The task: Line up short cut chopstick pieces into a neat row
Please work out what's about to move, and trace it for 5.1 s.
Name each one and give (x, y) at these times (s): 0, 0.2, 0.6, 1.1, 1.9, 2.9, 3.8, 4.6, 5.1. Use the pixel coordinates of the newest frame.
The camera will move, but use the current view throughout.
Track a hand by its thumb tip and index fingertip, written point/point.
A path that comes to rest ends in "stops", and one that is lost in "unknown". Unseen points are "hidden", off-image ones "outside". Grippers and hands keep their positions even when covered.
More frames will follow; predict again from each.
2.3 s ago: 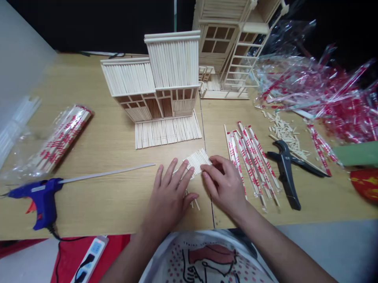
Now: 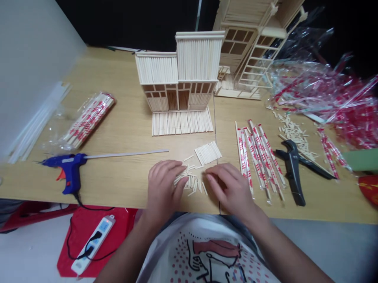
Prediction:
left hand: (185, 177)/(186, 170) (190, 196)/(192, 191) (192, 193)/(195, 193) (189, 196)/(192, 196) (187, 196)/(190, 196) stops
right hand: (210, 177)/(206, 174) (203, 188)/(202, 184) (203, 188)/(200, 187) (213, 184)/(209, 182) (200, 187)/(195, 187) (198, 193)/(194, 193) (198, 182)/(198, 184) (193, 183)/(192, 177) (203, 180)/(201, 178)

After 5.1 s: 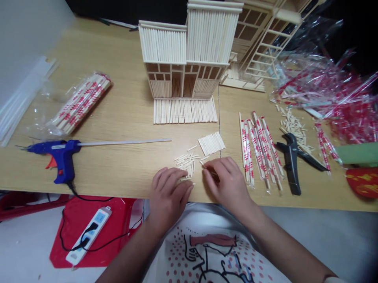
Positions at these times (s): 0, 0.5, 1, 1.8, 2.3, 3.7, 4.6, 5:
loose heap of short chopstick pieces: hidden hidden hidden hidden hidden (212, 167) (211, 173) (211, 176)
left hand: (189, 185)/(193, 185) (189, 185)/(193, 185) (190, 185)/(192, 185) (190, 185)/(192, 184) (187, 188)/(190, 186) (188, 176)/(186, 173) (186, 175)/(188, 170) (182, 177)/(181, 173)
right hand: (207, 170)/(205, 168) (200, 167)/(199, 163) (198, 167)/(196, 164) (194, 174)/(190, 174) (205, 174)/(198, 174) (205, 184)/(203, 184) (202, 181)/(198, 182) (208, 182)/(201, 183)

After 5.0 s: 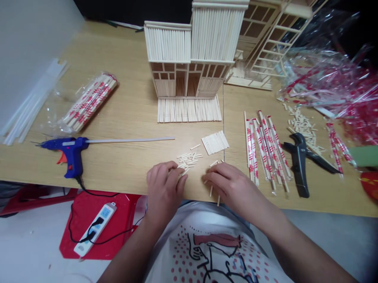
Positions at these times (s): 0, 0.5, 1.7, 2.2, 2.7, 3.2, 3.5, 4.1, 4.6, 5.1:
bunch of short cut chopstick pieces: (187, 162) (187, 162) (187, 164) (184, 165) (183, 168) (185, 170) stops
loose heap of short chopstick pieces: (214, 175) (225, 168) stops
left hand: (185, 175)/(184, 171) (184, 176)/(185, 173) (183, 185)/(184, 183) (182, 186)/(184, 184) (183, 185)/(185, 183) (183, 185)/(185, 184) (183, 185)/(186, 182) (185, 185)/(188, 175) stops
right hand: (210, 181)/(204, 182) (220, 201)/(213, 199) (194, 172)/(188, 173) (186, 175)/(185, 177) (183, 172)/(182, 175) (196, 164)/(193, 163) (193, 168)/(191, 168) (198, 156)/(194, 157) (193, 163)/(191, 164) (199, 156)/(196, 157)

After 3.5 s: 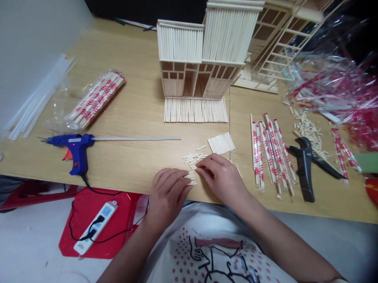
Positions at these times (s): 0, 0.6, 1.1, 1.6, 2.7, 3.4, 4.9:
small pinch of short chopstick pieces: hidden hidden hidden hidden (195, 153) (195, 153) (186, 153)
left hand: (189, 185)/(192, 183) (191, 185)/(194, 176) (190, 185)/(194, 176) (191, 185)/(196, 174) (191, 185)/(195, 174) (191, 185)/(194, 174) (201, 185)/(202, 169)
right hand: (199, 168)/(196, 168) (204, 157)/(200, 157) (199, 163)/(197, 165) (206, 157)/(203, 158) (194, 164)/(192, 166) (194, 162)/(191, 164) (192, 153)/(189, 155)

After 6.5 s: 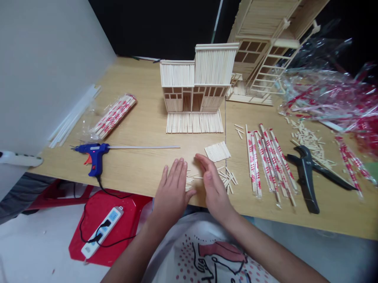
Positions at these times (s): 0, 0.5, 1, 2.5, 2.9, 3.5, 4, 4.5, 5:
bunch of short cut chopstick pieces: (191, 180) (187, 178) (181, 176) (178, 175) (179, 175) (184, 177) (188, 178) hidden hidden
left hand: (196, 187)/(187, 164) (191, 184)/(186, 163) (189, 187)/(177, 162) (177, 177)/(169, 155) (166, 176)/(169, 155) (152, 175)/(160, 153) (197, 183)/(186, 157) (198, 176)/(195, 154) (198, 178)/(196, 156)
right hand: (204, 172)/(197, 157) (200, 163)/(187, 154) (188, 184)/(184, 165) (193, 168)/(187, 150) (196, 163)/(183, 149) (178, 177)/(173, 161) (200, 176)/(194, 154) (231, 184)/(230, 160) (244, 203)/(240, 179)

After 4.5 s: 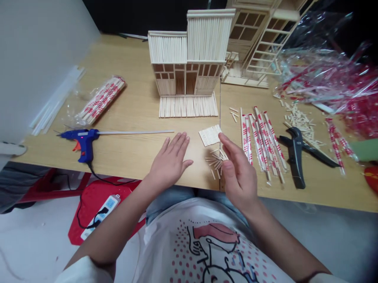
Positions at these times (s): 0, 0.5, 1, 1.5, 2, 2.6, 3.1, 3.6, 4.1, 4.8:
left hand: (191, 160)/(189, 139) (192, 162)/(190, 140) (193, 165)/(190, 143) (148, 143)/(163, 124) (150, 145)/(166, 128) (177, 171)/(176, 156) (169, 161)/(166, 141) (160, 159)/(166, 137) (164, 160)/(168, 137) (160, 159)/(163, 137)
right hand: (223, 162)/(222, 138) (235, 179)/(231, 156) (226, 187)/(219, 165) (196, 145)/(184, 133) (184, 139)/(176, 133) (184, 153)/(173, 146) (188, 147)/(182, 135) (183, 152)/(178, 136) (187, 147)/(178, 134) (182, 149)/(181, 148)

